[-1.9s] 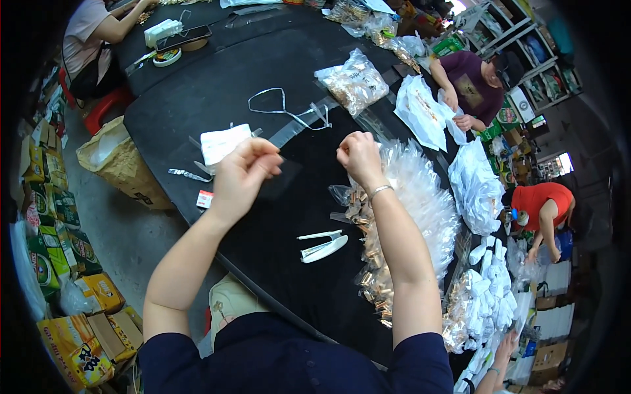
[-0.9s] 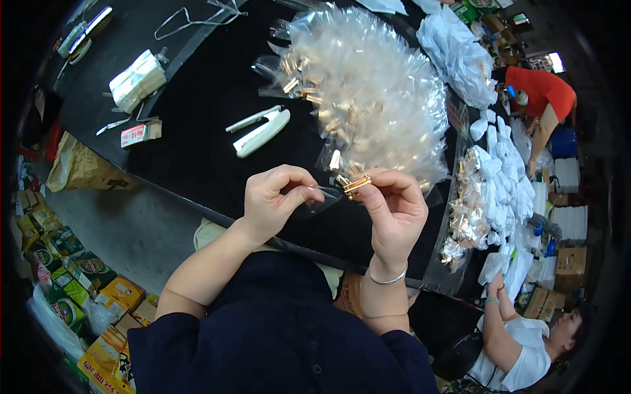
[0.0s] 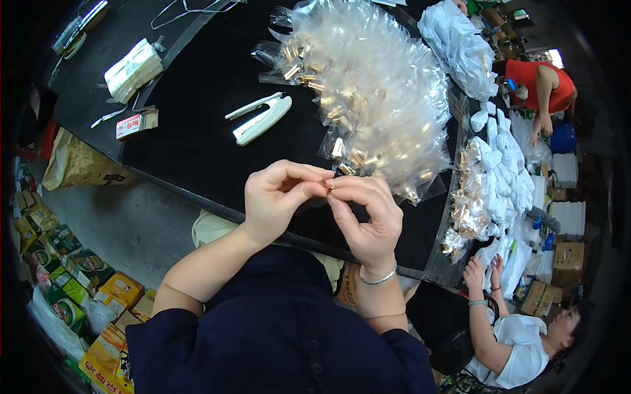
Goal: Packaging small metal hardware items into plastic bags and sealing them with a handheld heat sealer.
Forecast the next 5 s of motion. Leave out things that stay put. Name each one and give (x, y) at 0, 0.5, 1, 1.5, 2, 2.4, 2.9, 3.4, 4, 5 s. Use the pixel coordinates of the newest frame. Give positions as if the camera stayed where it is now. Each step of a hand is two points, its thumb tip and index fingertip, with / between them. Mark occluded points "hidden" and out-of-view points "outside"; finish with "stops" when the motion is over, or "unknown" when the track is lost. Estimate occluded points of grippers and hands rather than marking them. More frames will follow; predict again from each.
white stapler: (261, 118) (261, 118) (261, 118) (368, 212) (431, 236) (420, 208) (423, 208) (442, 245) (449, 213) (425, 234)
small clear plastic bag: (323, 193) (327, 196) (299, 185) (286, 202) (350, 222) (360, 197) (365, 190) (374, 227) (385, 221) (391, 223)
gold metal clip: (329, 186) (321, 202) (299, 205) (278, 208) (340, 224) (360, 203) (363, 194) hidden hidden hidden
clear bag with gold clip: hidden hidden hidden hidden (383, 199) (383, 199) (383, 198) (415, 221) (382, 219) (386, 224)
left hand: (323, 187)/(318, 179) (322, 188)/(325, 180) (290, 192)/(292, 184) (276, 191)/(282, 187) (352, 205)/(355, 204) (360, 184)/(366, 180) (359, 178)/(363, 178) (367, 219)/(369, 218) (381, 217)/(380, 213) (388, 211)/(387, 209)
right hand: (331, 198)/(338, 190) (343, 200)/(344, 195) (281, 130)/(280, 100) (355, 227)/(371, 196) (428, 225)/(423, 215) (396, 198)/(406, 192) (398, 199)/(408, 196) (424, 226)/(433, 229) (426, 201)/(435, 202) (402, 222)/(408, 223)

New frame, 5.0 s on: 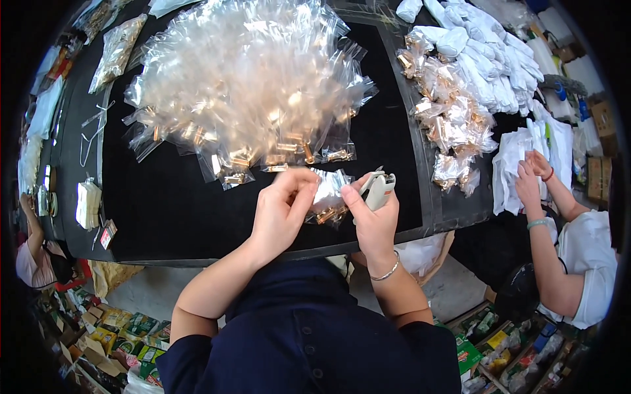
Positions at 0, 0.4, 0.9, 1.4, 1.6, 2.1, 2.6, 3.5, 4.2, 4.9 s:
white stapler: (378, 190) (402, 194) (383, 133) (390, 102) (409, 151) (411, 192) (415, 198) (398, 191) (374, 197) (388, 175)
small clear plastic bag: (328, 197) (341, 196) hidden hidden hidden hidden hidden hidden hidden hidden
clear bag with gold clip: (329, 199) (342, 198) hidden hidden hidden hidden hidden hidden hidden hidden
bunch of bagged gold clips: hidden hidden hidden (311, 152) (326, 170) (316, 209) (314, 209) (319, 219) (320, 208) (350, 186)
clear bag with gold clip: hidden hidden hidden (352, 120) (362, 142) (365, 195) (367, 198) (351, 180) (323, 208) hidden
left hand: (313, 187)/(315, 184) (332, 206)/(332, 197) (309, 133)/(307, 107) (304, 128)/(302, 119) (320, 162)/(313, 153) (307, 205)/(301, 185) (300, 218)/(299, 211) (311, 208)/(313, 191) (310, 206)/(308, 202) (315, 191)/(310, 171)
right hand: (344, 189)/(356, 184) (368, 174)/(381, 175) (362, 128)/(381, 126) (364, 106)/(377, 101) (377, 140)/(392, 132) (377, 190)/(389, 182) (381, 198)/(394, 187) (362, 183)/(375, 176) (339, 199)/(350, 196) (355, 166)/(369, 161)

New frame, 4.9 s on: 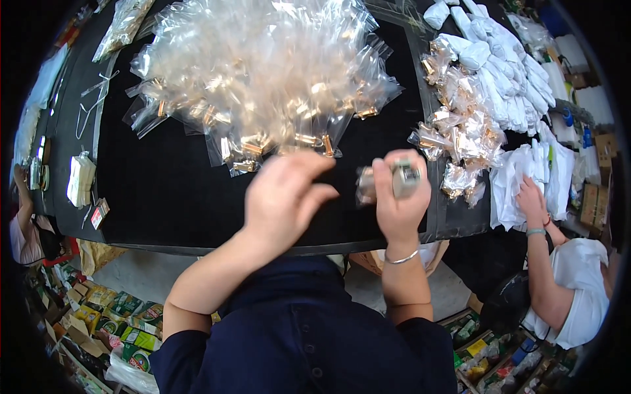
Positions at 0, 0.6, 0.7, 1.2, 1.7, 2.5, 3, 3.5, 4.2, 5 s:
white stapler: (404, 178) (382, 109) (392, 134) (387, 180) (369, 141) (363, 204) (385, 198) (419, 240) (419, 190) (414, 88)
bunch of bagged gold clips: (367, 186) (376, 172) (378, 169) (386, 157) (386, 157) (386, 157) (386, 157) (386, 157) (386, 157) hidden
bunch of bagged gold clips: hidden (310, 170) (308, 197) (299, 207) (304, 196) (322, 193) (339, 193) (356, 198) (375, 197) hidden
clear bag with gold clip: hidden (345, 116) (344, 127) (337, 184) (306, 194) hidden hidden hidden hidden hidden
left hand: (329, 187)/(328, 166) (298, 180)/(295, 170) (294, 202)/(292, 194) (297, 212)/(292, 202) (297, 203)/(301, 199) (319, 189)/(320, 187) (327, 204)/(320, 197) (344, 205)/(337, 204) (358, 216)/(360, 204) (361, 80)/(358, 76)
right hand: (372, 165)/(387, 162) (351, 110)/(365, 98) (356, 134)/(372, 120) (349, 177)/(366, 168) (325, 146)/(337, 137) (332, 200)/(346, 191) (352, 190)/(362, 186) (410, 246)/(417, 210) (378, 181)/(391, 178) (389, 94)/(400, 85)

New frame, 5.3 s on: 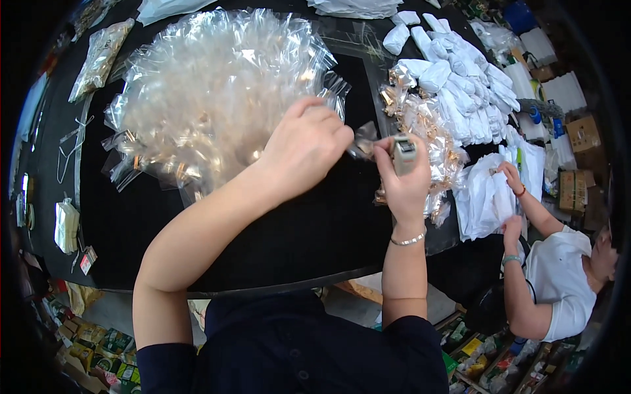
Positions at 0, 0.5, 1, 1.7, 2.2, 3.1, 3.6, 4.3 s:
white stapler: (403, 155) (370, 211) (343, 229) (335, 120) (359, 222) (367, 246) (337, 189) (356, 222)
bunch of bagged gold clips: hidden (290, 220) (305, 251) (295, 230) (309, 240) (317, 235) (329, 217) (346, 189)
clear bag with gold clip: (363, 143) (321, 225) (300, 225) hidden hidden hidden hidden hidden
left hand: (332, 144)/(337, 140) (290, 216)/(286, 200) (287, 229)/(289, 232) (284, 229)/(283, 216) (304, 236)/(304, 232) (310, 244)/(308, 239) (222, 193)/(206, 176) (241, 223)/(239, 220)
right hand: (376, 149)/(389, 144) (341, 215)/(354, 203) (315, 225)/(325, 215) (304, 128)/(314, 120) (316, 233)/(334, 215) (338, 226)/(352, 226) (301, 187)/(309, 174) (316, 224)/(329, 214)

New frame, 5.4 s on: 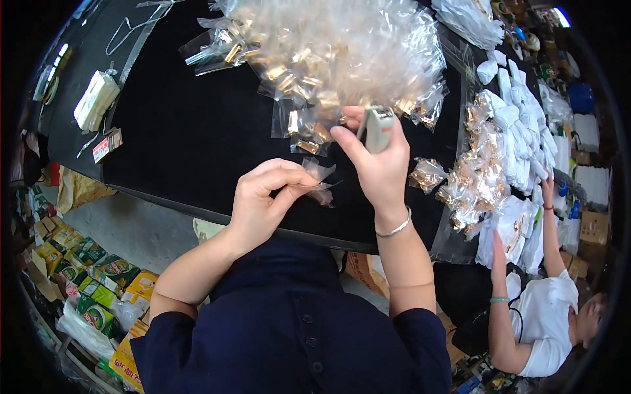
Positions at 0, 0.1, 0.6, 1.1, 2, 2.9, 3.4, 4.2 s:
white stapler: (376, 129) (367, 123) (390, 144) (415, 162) (391, 194) (423, 207) (432, 167) (420, 188)
bunch of bagged gold clips: (319, 183) (319, 181) (325, 191) (318, 169) (353, 186) (384, 209) hidden hidden
clear bag with gold clip: hidden hidden (333, 143) (367, 140) (356, 184) hidden hidden hidden
left hand: (309, 189)/(315, 182) (304, 185)/(309, 179) (310, 189)/(318, 184) (310, 172)/(295, 131) (349, 179)/(348, 179) (374, 217)/(376, 206) (380, 89)/(381, 72) (354, 177)/(360, 170)
right hand: (342, 133)/(357, 125) (328, 129)/(342, 119) (361, 134)/(372, 129) (383, 146)/(398, 144) (362, 191)/(376, 183) (397, 190)/(401, 191) (417, 151)/(423, 141) (393, 181)/(404, 176)

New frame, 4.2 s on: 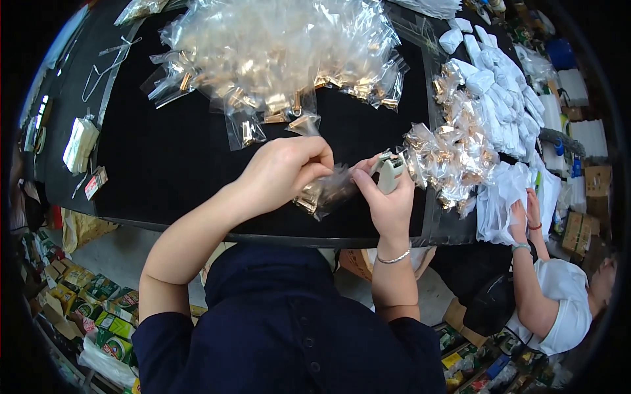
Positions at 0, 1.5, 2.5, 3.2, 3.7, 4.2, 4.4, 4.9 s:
white stapler: (389, 172) (410, 214) (393, 168) (422, 221) (401, 232) (395, 218) (400, 219) (413, 205)
bunch of bagged gold clips: (321, 194) (335, 184) (300, 194) (335, 217) (350, 223) (352, 217) (357, 217) (378, 205)
clear bag with gold clip: hidden hidden (344, 164) (382, 198) (365, 223) hidden hidden hidden
left hand: (317, 174)/(321, 166) (322, 177)/(324, 173) (298, 179)/(302, 176) (336, 207)/(341, 197) (351, 214)/(356, 212) (343, 208)/(340, 205) (346, 215)/(344, 210) (334, 199)/(331, 189)
right hand: (359, 171)/(370, 164) (384, 199)/(397, 198) (361, 161)/(375, 155) (401, 200)/(410, 203) (376, 223)/(387, 218) (369, 208)/(380, 206) (371, 204)/(383, 204) (385, 189)/(400, 191)

